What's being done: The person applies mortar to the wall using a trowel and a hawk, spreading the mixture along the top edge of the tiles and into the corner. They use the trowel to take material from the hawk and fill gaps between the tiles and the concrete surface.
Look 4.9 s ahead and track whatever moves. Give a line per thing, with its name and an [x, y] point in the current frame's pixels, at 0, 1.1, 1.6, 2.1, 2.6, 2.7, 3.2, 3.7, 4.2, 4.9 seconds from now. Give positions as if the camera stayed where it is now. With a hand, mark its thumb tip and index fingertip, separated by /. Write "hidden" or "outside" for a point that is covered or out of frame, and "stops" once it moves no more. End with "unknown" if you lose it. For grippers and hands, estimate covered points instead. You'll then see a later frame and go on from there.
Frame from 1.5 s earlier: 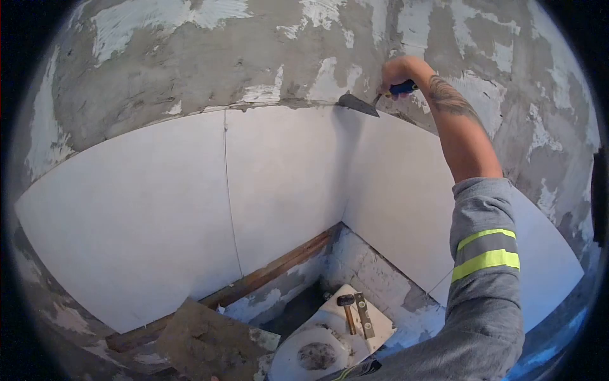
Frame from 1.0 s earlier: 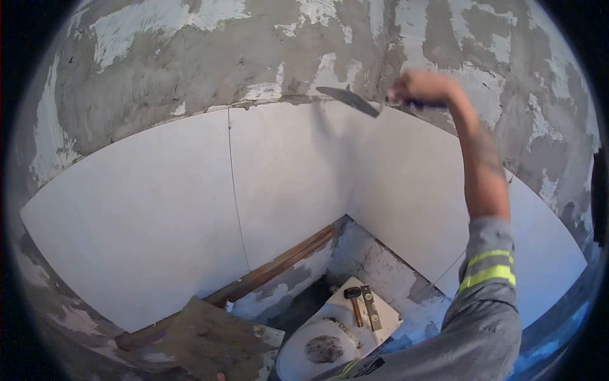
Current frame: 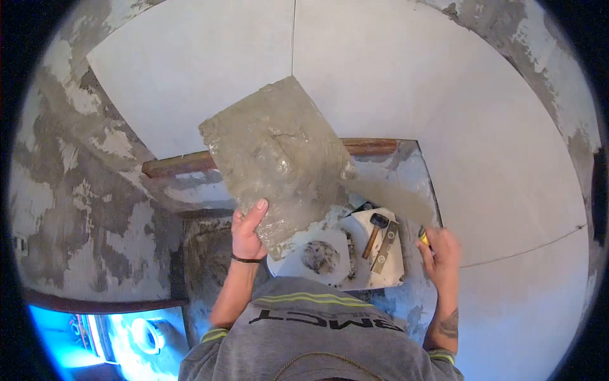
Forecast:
pointed trowel with blue and yellow handle: [402, 206] [444, 61] [434, 28] [447, 43] [469, 27] [468, 27] [477, 32] [471, 19] [485, 31] [469, 37]
rectangular mortar board (hawk): [278, 164] [305, 154] [268, 173] [268, 171] [271, 176] [269, 176] [263, 189] [270, 193] [267, 201] [260, 202]
left hand: [263, 200]/[265, 185] [269, 198]/[274, 176] [246, 210]/[241, 197] [245, 205]/[243, 190] [247, 206]/[246, 193] [246, 207]/[246, 195] [243, 218]/[239, 208] [253, 222]/[249, 210] [249, 230]/[245, 221] [245, 231]/[242, 218]
right hand: [418, 238]/[426, 225] [430, 102]/[439, 95] [442, 49]/[433, 48] [468, 58]/[462, 65] [493, 41]/[497, 47] [491, 37]/[495, 43] [503, 38]/[507, 47] [496, 17]/[499, 21] [508, 42]/[510, 46] [482, 63]/[485, 61]

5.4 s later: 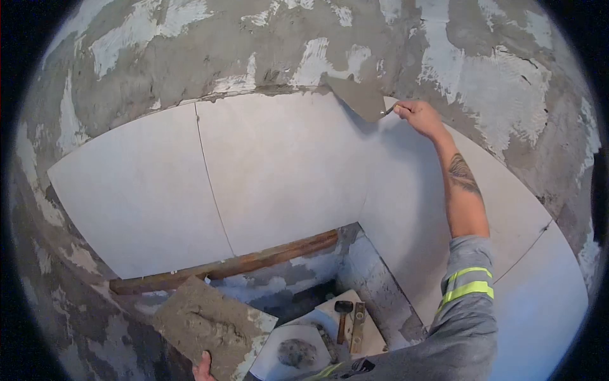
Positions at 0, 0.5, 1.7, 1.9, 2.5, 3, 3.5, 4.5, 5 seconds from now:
pointed trowel with blue and yellow handle: [368, 104] [371, 96] [397, 96] [375, 113] [390, 114] [374, 92] [404, 93] [411, 133] [363, 84]
rectangular mortar board (hawk): [213, 329] [217, 326] [214, 337] [210, 334] [213, 335] [216, 340] [221, 337] [212, 294] [203, 288]
left hand: [203, 352]/[202, 346] [209, 350]/[207, 341] [206, 358]/[205, 349] [202, 356]/[203, 347] [206, 359]/[208, 352] [210, 361]/[212, 356] [214, 360]/[215, 355] [197, 327]/[197, 315] [181, 314]/[187, 304]
right hand: [396, 106]/[397, 105] [399, 88]/[400, 87] [422, 93]/[427, 98] [400, 121]/[401, 124] [413, 112]/[417, 113] [400, 70]/[406, 73] [433, 79]/[438, 80] [411, 154]/[420, 157] [377, 104]/[382, 107]

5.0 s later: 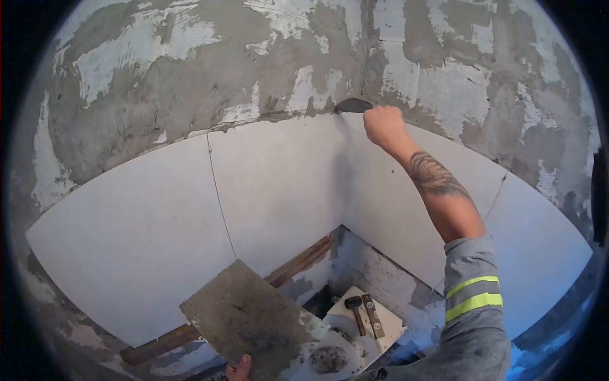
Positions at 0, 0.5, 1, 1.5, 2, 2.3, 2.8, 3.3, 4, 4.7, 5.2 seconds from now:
pointed trowel with blue and yellow handle: [359, 106] [330, 101] [366, 167] [361, 276] [341, 262] [348, 236] [336, 127] [313, 140] [339, 131] [340, 113] [354, 110]
rectangular mortar board (hawk): [253, 321] [252, 325] [264, 322] [290, 292] [306, 292] [324, 292] [312, 292] [286, 307] [293, 311] [287, 319] [286, 323]
left hand: [246, 355]/[240, 344] [246, 357]/[240, 343] [257, 353]/[249, 342] [288, 319]/[283, 312] [303, 319]/[301, 311] [311, 322]/[308, 309] [306, 330]/[298, 316] [285, 339]/[276, 328] [289, 340]/[280, 327] [286, 347]/[274, 337] [287, 348]/[272, 341]
right hand: [372, 121]/[375, 122] [352, 108]/[354, 109] [397, 212]/[398, 197] [388, 290]/[385, 278] [368, 273]/[365, 266] [372, 249]/[373, 243] [345, 157]/[341, 152] [333, 158]/[325, 159] [368, 131]/[371, 138] [363, 100]/[370, 100] [376, 98]/[381, 100]

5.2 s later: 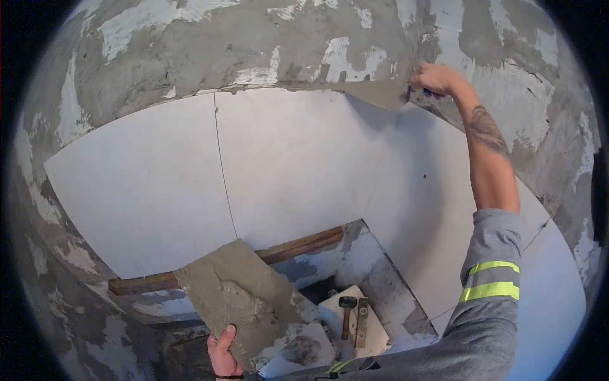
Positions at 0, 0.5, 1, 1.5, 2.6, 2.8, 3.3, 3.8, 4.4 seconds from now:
pointed trowel with blue and yellow handle: [387, 93] [357, 115] [371, 92] [373, 91] [395, 144] [347, 234] [396, 150] [356, 132] [271, 226]
rectangular mortar board (hawk): [244, 302] [245, 300] [247, 300] [244, 303] [266, 298] [280, 287] [240, 283] [194, 297] [196, 304]
left hand: [231, 327]/[224, 314] [230, 325]/[225, 313] [233, 325]/[227, 315] [233, 328]/[228, 317] [249, 325]/[244, 313] [255, 310]/[256, 294] [213, 312]/[219, 295] [171, 323]/[178, 314] [171, 324]/[179, 312]
right hand: [414, 84]/[421, 88] [389, 123]/[389, 132] [404, 89]/[406, 96] [402, 75]/[404, 79] [437, 141]/[432, 140] [395, 225]/[389, 219] [400, 175]/[398, 180] [353, 149]/[354, 154] [274, 258]/[284, 247]

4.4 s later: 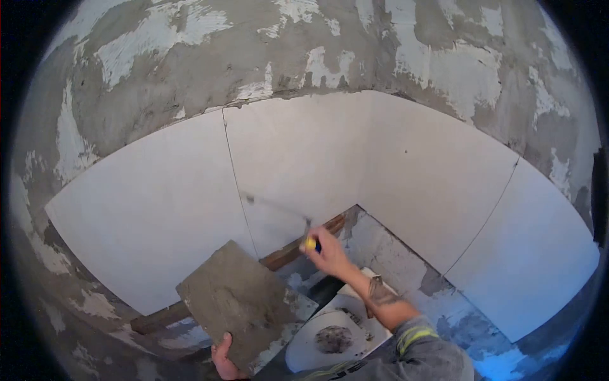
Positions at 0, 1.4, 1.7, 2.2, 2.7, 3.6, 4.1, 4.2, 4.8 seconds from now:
pointed trowel with blue and yellow handle: [295, 216] [360, 81] [343, 79] [313, 78] [297, 77] [361, 257] [337, 134] [331, 131] [336, 204]
rectangular mortar board (hawk): [245, 305] [250, 294] [250, 300] [249, 309] [250, 314] [280, 281] [259, 287] [252, 290] [255, 283]
left hand: [227, 332]/[228, 320] [236, 322]/[236, 315] [237, 325]/[240, 316] [239, 333]/[240, 318] [242, 336]/[244, 323] [257, 314]/[260, 300] [243, 324]/[238, 308] [238, 326]/[234, 313] [248, 313]/[241, 303]
right hand: [305, 243]/[310, 232] [379, 88]/[381, 88] [364, 82]/[365, 81] [336, 74]/[337, 73] [321, 65]/[321, 64] [389, 262]/[389, 253] [343, 154]/[340, 158] [335, 151]/[333, 154] [351, 230]/[354, 218]

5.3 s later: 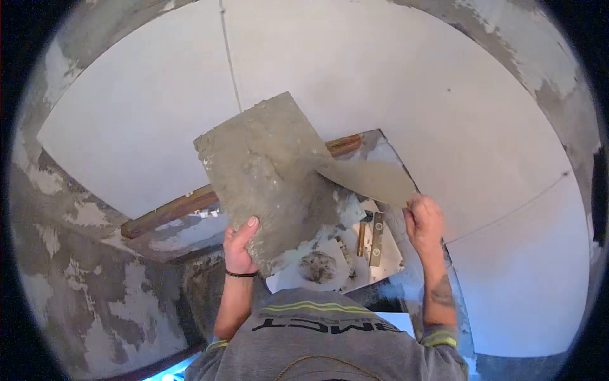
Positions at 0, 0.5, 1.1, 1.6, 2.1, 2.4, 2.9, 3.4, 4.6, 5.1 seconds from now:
pointed trowel with blue and yellow handle: [383, 183] [423, 52] [416, 20] [428, 28] [447, 29] [450, 14] [440, 7] [442, 4] [433, 41] [424, 38]
rectangular mortar board (hawk): [274, 181] [290, 192] [234, 210] [230, 200] [234, 200] [236, 202] [229, 205] [231, 208] [230, 213] [223, 225]
left hand: [253, 219]/[256, 203] [256, 241]/[254, 213] [221, 253]/[216, 244] [213, 237]/[214, 227] [216, 234]/[218, 225] [218, 238]/[225, 226] [212, 238]/[217, 232] [213, 239]/[216, 232] [209, 242]/[213, 234] [209, 261]/[212, 249]
right hand: [407, 208]/[412, 202] [409, 90]/[417, 88] [420, 29]/[415, 31] [440, 33]/[435, 40] [461, 32]/[466, 45] [468, 20]/[472, 26] [452, 2]/[458, 9] outside [433, 52]/[438, 59] [416, 52]/[425, 55]

